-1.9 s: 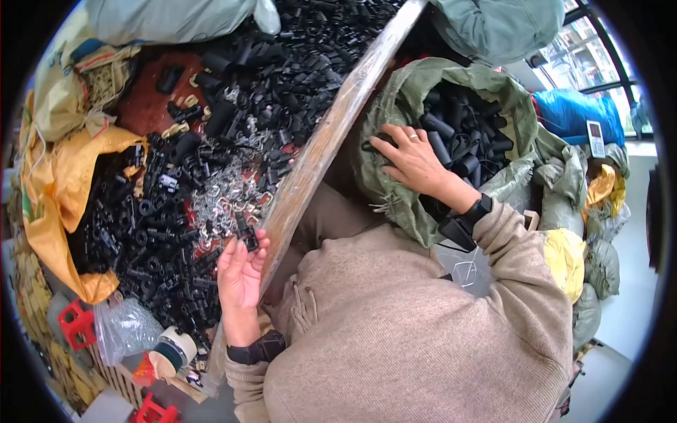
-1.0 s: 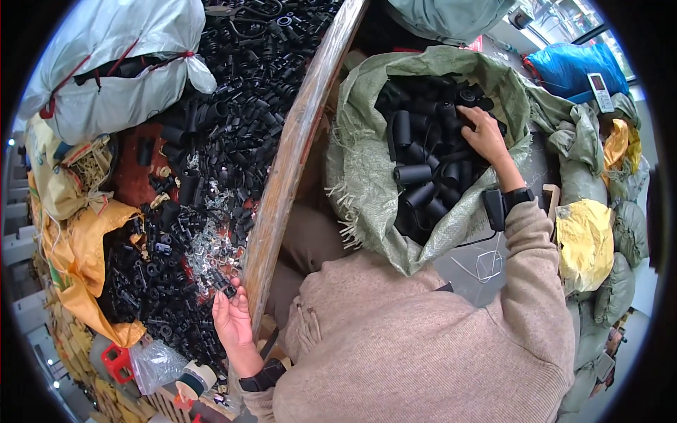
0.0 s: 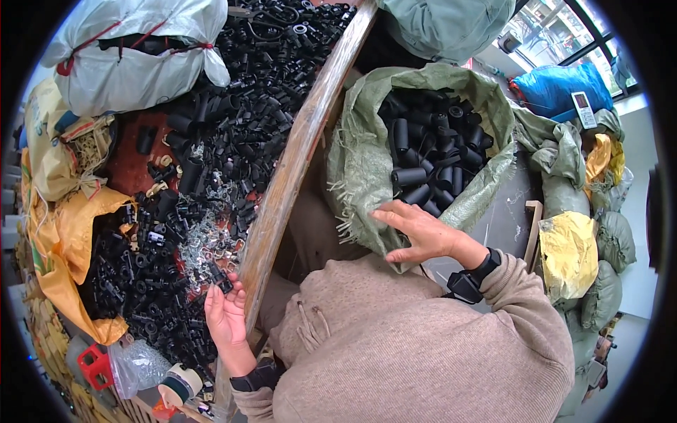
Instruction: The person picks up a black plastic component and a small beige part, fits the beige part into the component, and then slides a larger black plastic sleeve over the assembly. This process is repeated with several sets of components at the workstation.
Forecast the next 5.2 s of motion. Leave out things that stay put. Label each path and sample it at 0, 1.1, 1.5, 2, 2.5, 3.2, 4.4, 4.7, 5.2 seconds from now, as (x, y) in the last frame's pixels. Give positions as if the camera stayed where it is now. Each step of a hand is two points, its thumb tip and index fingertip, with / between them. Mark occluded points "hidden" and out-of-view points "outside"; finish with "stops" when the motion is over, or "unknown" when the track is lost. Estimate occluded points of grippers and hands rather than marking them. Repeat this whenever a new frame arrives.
black plastic valve component: (221, 279) (222, 274) (216, 278) (205, 284) (220, 295) (211, 283) (214, 280) (216, 278) (221, 283)
green woven sack of black sleeves: (423, 159) (411, 161) (362, 83) stops
left hand: (216, 288)/(222, 274) (218, 285)/(222, 269) (212, 290)/(216, 276) (207, 296)/(208, 280) (213, 308)/(221, 287) (212, 297)/(208, 282) (212, 293)/(213, 279) (214, 293)/(218, 276) (217, 296)/(225, 278)
right hand: (389, 261)/(376, 214) (356, 257)/(341, 233) (308, 274)/(295, 264) (296, 278)/(287, 276) (315, 335)/(309, 333) (292, 270)/(283, 268) (280, 275)/(257, 267) (165, 168)/(159, 160) (144, 151)/(147, 127)

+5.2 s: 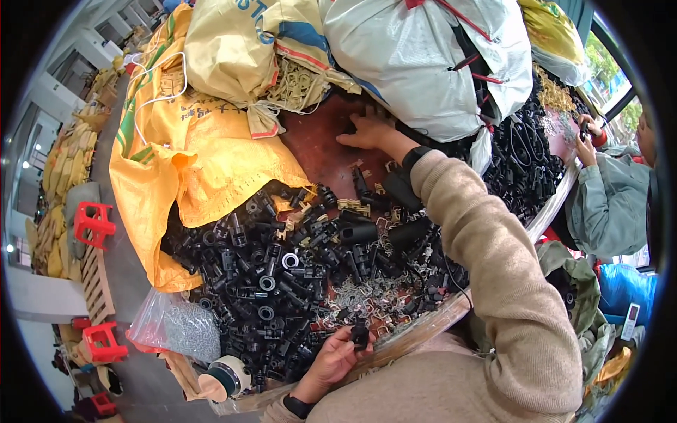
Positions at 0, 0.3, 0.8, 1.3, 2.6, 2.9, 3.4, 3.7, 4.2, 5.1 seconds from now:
black plastic valve component: (360, 333) (358, 329) (360, 328) (361, 331) (345, 342) (342, 339) (350, 329) (354, 328) (366, 324) (357, 320)
black plastic sleeve: (352, 127) (370, 162) (385, 177) stops
left hand: (350, 343)/(363, 329) (350, 339)/(361, 325) (350, 339)/(362, 326) (353, 339)/(363, 325) (338, 347)/(348, 331) (336, 344)/(345, 328) (342, 334)/(351, 325) (346, 337)/(355, 324) (357, 332)/(366, 319) (346, 331)/(352, 318)
right hand: (342, 139)/(353, 116) (352, 161)/(361, 139) (372, 141)/(374, 129) (395, 150)/(391, 139) (325, 115)/(333, 107) (327, 120)/(339, 111) (349, 156)/(359, 142) (355, 166)/(358, 156) (378, 146)/(377, 144) (386, 149)/(383, 147)

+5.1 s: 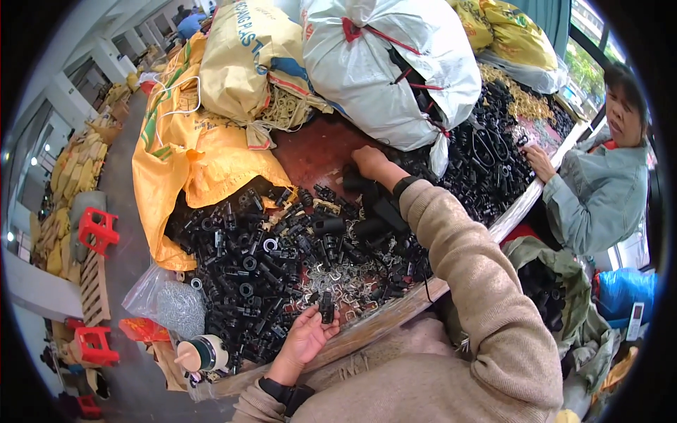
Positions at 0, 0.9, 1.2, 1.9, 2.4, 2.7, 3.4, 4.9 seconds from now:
black plastic valve component: (327, 307) (340, 303) stops
left hand: (316, 316)/(323, 305) (331, 309)/(338, 302) stops
right hand: (360, 162)/(358, 161) (364, 164)/(361, 163) (367, 167)/(362, 164) (380, 174)/(377, 169) (380, 165)/(379, 160) (384, 164)/(382, 159) stops

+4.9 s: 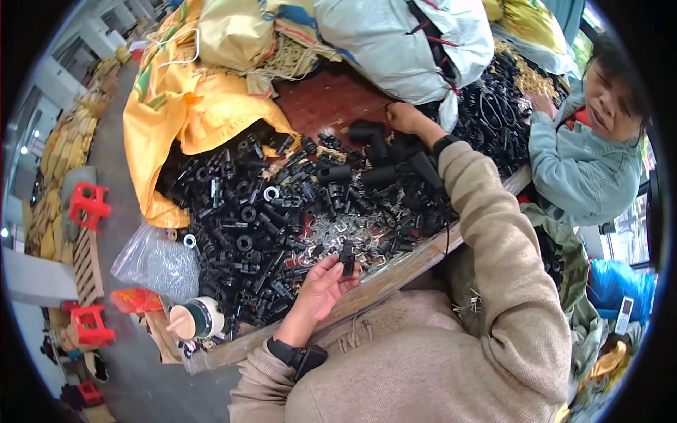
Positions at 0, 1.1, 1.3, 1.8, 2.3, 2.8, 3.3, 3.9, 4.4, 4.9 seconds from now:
black plastic valve component: (347, 259) (344, 245) (344, 225) (357, 245) (351, 255) stops
left hand: (338, 265)/(343, 255) (336, 256)/(345, 249) (334, 234)/(345, 227) (343, 254)/(354, 246) (343, 262)/(353, 255) stops
right hand: (393, 120)/(392, 118) (388, 114)/(391, 111) (379, 182)/(384, 180) (383, 251)/(383, 247) (384, 240)/(381, 234) (374, 239)/(369, 233) (368, 270)/(359, 256) (361, 282)/(356, 261) (366, 261)/(364, 248) (365, 259)/(361, 250)

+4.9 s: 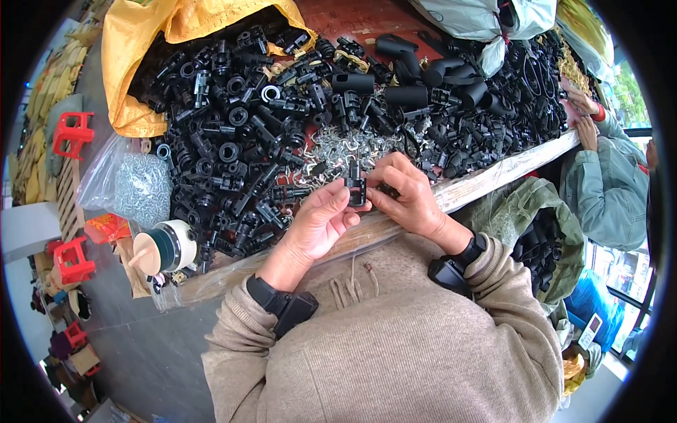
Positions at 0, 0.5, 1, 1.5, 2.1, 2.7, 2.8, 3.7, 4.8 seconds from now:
black plastic valve component: (355, 185) (362, 200) (346, 184) (324, 175) (320, 178) (305, 194) (312, 188) (321, 185) (357, 184)
left hand: (344, 189)/(359, 182) (351, 205)/(364, 184) (341, 194)/(351, 178) (315, 184)/(327, 177) (319, 191)/(325, 178) (335, 197)/(330, 181) (342, 192)/(337, 178) (347, 187)/(343, 187) (346, 185)/(355, 181)
right hand: (374, 190)/(373, 179) (373, 196)/(374, 186) (378, 188)/(376, 179) (371, 183)/(370, 177) (346, 197)/(345, 189) (349, 187)/(351, 184) (349, 188)/(351, 187) (358, 182)/(359, 190) (367, 196)/(365, 188)

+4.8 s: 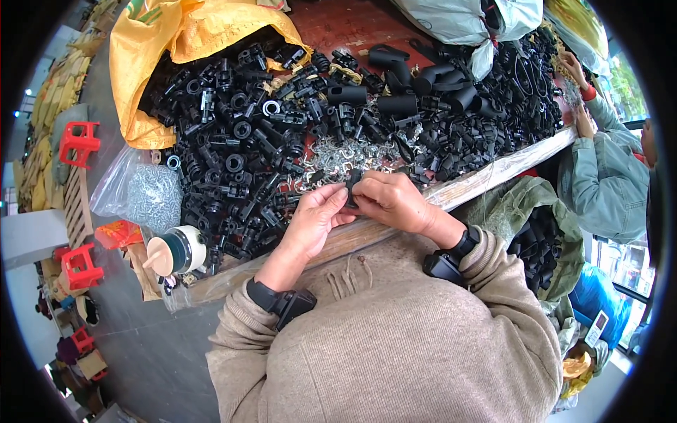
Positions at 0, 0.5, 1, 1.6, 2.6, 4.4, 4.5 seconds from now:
black plastic valve component: (353, 189) (355, 191) (346, 189) (326, 191) (336, 182) (361, 176) (361, 177)
left hand: (343, 191)/(352, 187) (349, 198)/(355, 191) (339, 196)/(348, 188) (315, 198)/(320, 186) (325, 192)/(333, 182) (350, 183)/(358, 173) (350, 184)/(358, 176)
right hand: (363, 201)/(360, 193) (362, 205)/(363, 198) (376, 194)/(375, 185) (353, 195)/(353, 185) (358, 179)/(363, 174) (424, 149)/(424, 153) (436, 142)/(435, 148)

